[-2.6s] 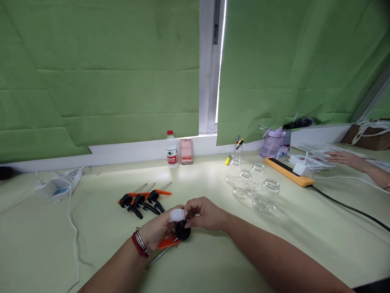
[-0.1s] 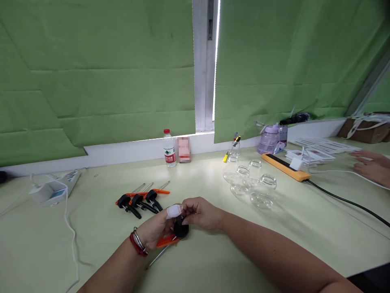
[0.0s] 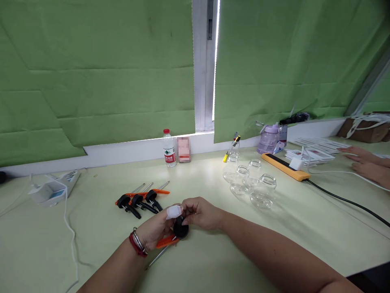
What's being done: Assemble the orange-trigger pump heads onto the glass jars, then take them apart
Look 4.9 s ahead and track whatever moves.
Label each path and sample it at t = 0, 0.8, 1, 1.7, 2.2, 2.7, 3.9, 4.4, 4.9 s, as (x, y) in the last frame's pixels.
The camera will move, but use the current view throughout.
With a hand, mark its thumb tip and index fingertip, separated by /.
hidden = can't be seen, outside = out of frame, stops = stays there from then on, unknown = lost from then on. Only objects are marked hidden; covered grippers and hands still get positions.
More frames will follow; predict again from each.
black pump head with orange trigger: (179, 230) (178, 230) (178, 229) (178, 230) (178, 229) (178, 230) (182, 228) (179, 217) (175, 207)
left hand: (182, 207)/(187, 212) (182, 207)/(183, 217) (182, 208)/(184, 216) (183, 207)/(184, 216) (182, 206)/(187, 215) (182, 208)/(184, 216) (173, 196)/(188, 215) (178, 208)/(183, 197) (187, 228)/(180, 191)
right hand: (182, 226)/(183, 218) (182, 226)/(183, 218) (183, 226)/(183, 218) (182, 225)/(183, 218) (182, 226)/(182, 218) (182, 226)/(183, 218) (183, 221)/(184, 216) (184, 214)/(180, 207) (184, 212)/(182, 206)

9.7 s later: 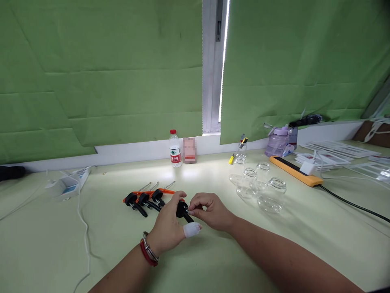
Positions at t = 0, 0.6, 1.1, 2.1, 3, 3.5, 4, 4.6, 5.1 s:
black pump head with orange trigger: (182, 210) (182, 209) (181, 209) (185, 209) (189, 188) (184, 192) stops
left hand: (196, 225)/(188, 196) (196, 225)/(185, 194) (196, 227)/(185, 194) (197, 224)/(187, 190) (159, 191)/(157, 183) (157, 192)/(150, 188) (158, 192)/(151, 191) (157, 191)/(150, 189) (148, 189)/(145, 187)
right hand: (191, 212)/(189, 212) (191, 212)/(188, 212) (190, 212)/(188, 214) (189, 213)/(186, 222) (202, 193)/(201, 197) (197, 197)/(197, 199) stops

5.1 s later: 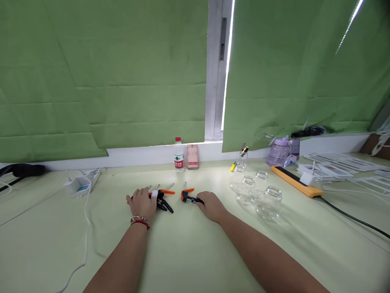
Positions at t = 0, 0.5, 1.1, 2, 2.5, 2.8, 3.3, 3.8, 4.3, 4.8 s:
black pump head with orange trigger: (185, 196) (185, 196) (186, 197) (186, 204) (179, 198) (176, 197) (180, 200) stops
clear glass jar: (246, 192) (246, 192) (240, 185) (217, 188) (215, 186) (216, 190) (207, 198) (203, 201) stops
left hand: (154, 191)/(150, 189) (162, 193)/(159, 186) (183, 206)/(188, 192) (187, 211)/(189, 200) (178, 205)/(181, 193) (176, 204)/(178, 192) (183, 207)/(182, 194) (187, 210)/(186, 197) stops
right hand: (198, 203)/(197, 202) (208, 192)/(205, 183) (235, 181)/(237, 169) (215, 201)/(219, 186) (219, 190)/(223, 181) (224, 183)/(223, 184) (215, 189)/(212, 189) (211, 191)/(208, 191) (210, 193)/(207, 192) (209, 195)/(206, 193)

